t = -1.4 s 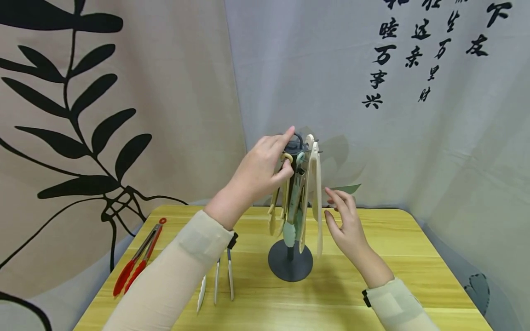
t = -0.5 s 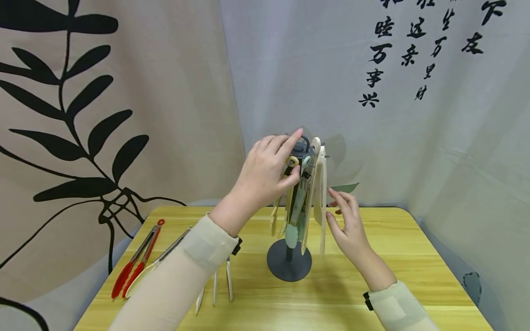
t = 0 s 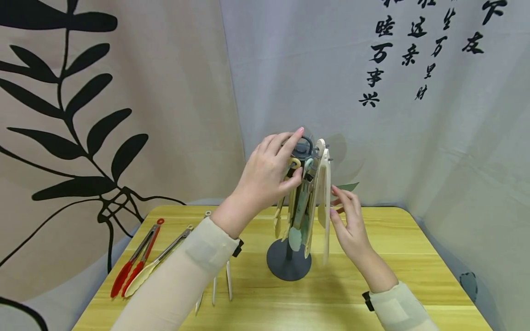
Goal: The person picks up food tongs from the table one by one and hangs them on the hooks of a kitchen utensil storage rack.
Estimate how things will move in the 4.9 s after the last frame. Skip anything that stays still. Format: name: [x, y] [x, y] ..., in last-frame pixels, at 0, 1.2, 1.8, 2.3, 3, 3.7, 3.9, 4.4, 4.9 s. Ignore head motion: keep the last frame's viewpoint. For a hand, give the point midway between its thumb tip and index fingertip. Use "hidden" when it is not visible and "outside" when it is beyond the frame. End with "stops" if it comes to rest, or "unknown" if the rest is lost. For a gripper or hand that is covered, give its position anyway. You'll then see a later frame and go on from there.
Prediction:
blue tongs with white tips: [224, 266] [224, 266] [224, 266] [221, 254] stops
left hand: [296, 150] [229, 199] [223, 234] [223, 244] [223, 247] [223, 251] stops
right hand: [327, 199] [335, 196] [332, 180] [321, 146] [284, 148] [289, 144] [288, 144] [287, 146] [287, 149]

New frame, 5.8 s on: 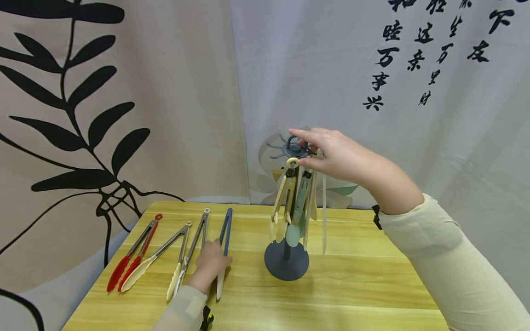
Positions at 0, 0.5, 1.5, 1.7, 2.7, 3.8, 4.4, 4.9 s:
blue tongs with white tips: [223, 249] [222, 241] [223, 228] [224, 223] [230, 212] [238, 200] [242, 199] [246, 198]
left hand: [219, 248] [220, 237] [219, 227] [219, 224] [226, 216] [234, 205] [238, 206] [242, 206]
right hand: [289, 148] [290, 147] [289, 147] [288, 147] [288, 141] [284, 138] stops

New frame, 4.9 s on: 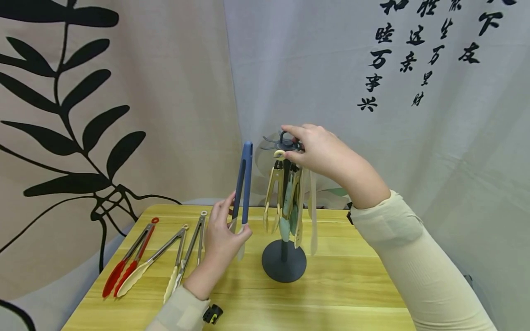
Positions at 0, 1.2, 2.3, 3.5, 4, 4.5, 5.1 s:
blue tongs with white tips: [241, 200] [243, 198] [241, 197] [249, 194] [249, 193] [255, 192] [257, 193]
left hand: [237, 208] [240, 207] [235, 207] [240, 206] [242, 204] [250, 207] [253, 211]

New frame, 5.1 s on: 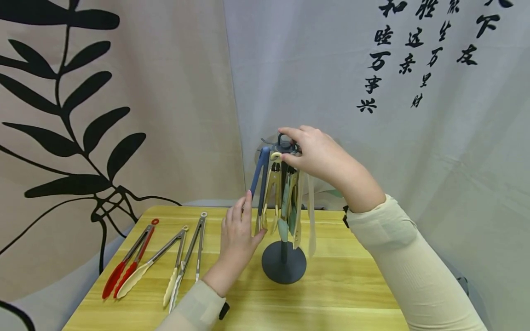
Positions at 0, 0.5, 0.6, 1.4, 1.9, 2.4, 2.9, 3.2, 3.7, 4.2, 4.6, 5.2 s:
left hand: [254, 212] [254, 212] [254, 213] [249, 219] [246, 225] [239, 226] [232, 233] [223, 238] [211, 245] [208, 246] [206, 247] [198, 248]

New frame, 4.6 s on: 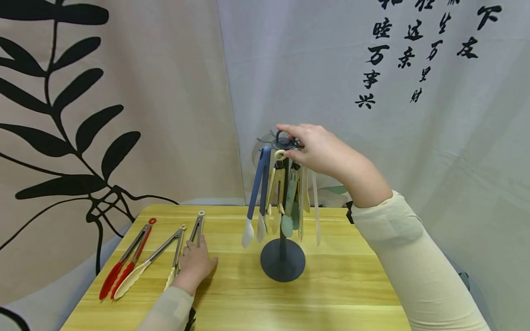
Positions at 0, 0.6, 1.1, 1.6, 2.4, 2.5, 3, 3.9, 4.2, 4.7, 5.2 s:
white and steel tongs: [190, 256] [191, 256] [192, 257] [191, 257] [191, 257] [192, 257] [193, 257] [195, 252] [195, 245] [198, 239] [200, 233]
left hand: [204, 246] [195, 247] [189, 250] [187, 250] [187, 250] [187, 250] [189, 250] [190, 243] [190, 237] [192, 230] [195, 226]

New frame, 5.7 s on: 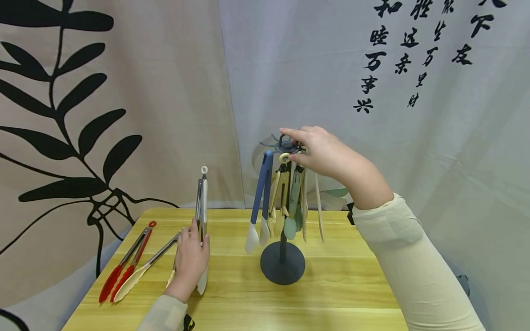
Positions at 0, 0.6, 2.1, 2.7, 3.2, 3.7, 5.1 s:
white and steel tongs: [202, 231] [209, 225] [218, 218] [223, 218] [226, 215] [231, 212] [241, 200]
left hand: [196, 225] [203, 221] [213, 218] [219, 219] [221, 218] [225, 216] [235, 206]

